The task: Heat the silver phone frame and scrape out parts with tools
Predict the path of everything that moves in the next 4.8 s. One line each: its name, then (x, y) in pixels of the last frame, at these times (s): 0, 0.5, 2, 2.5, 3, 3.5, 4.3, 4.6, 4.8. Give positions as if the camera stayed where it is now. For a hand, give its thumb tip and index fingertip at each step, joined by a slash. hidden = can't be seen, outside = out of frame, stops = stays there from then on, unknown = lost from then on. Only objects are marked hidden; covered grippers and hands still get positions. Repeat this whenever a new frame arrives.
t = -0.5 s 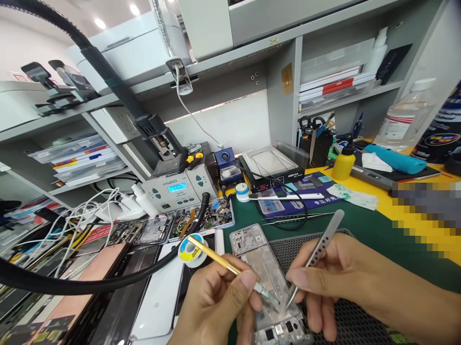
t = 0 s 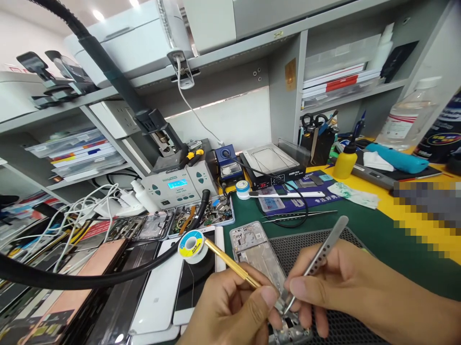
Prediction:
gold-handled craft knife: (243, 274) (241, 271) (244, 276) (229, 258) (232, 261) (238, 265) (249, 277) (254, 283) (254, 287)
silver perforated tweezers: (316, 262) (319, 257) (316, 262) (312, 254) (316, 261) (316, 261) (309, 252) (310, 255) (311, 256)
left hand: (279, 280)/(273, 300) (263, 265)/(259, 285) (280, 279)/(273, 294) (250, 257)/(250, 283) (249, 258)/(253, 285) (257, 264)/(258, 292) (276, 291)/(282, 305) (276, 303)/(282, 317) (284, 311)/(285, 302)
right hand: (285, 294)/(289, 306) (289, 297)/(301, 306) (287, 298)/(302, 308) (283, 280)/(300, 292) (287, 294)/(287, 297) (284, 296)/(287, 308) (281, 268)/(300, 291) (286, 276)/(301, 294) (286, 276)/(302, 295)

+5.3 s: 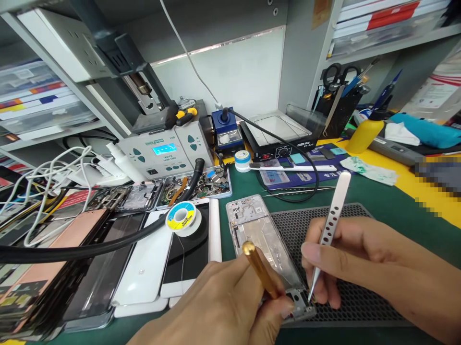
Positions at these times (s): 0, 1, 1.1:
left hand: (287, 303)/(284, 292) (286, 309)/(280, 307) (282, 305)/(282, 306)
right hand: (299, 265)/(311, 276) (293, 277)/(316, 288) (295, 279)/(316, 289)

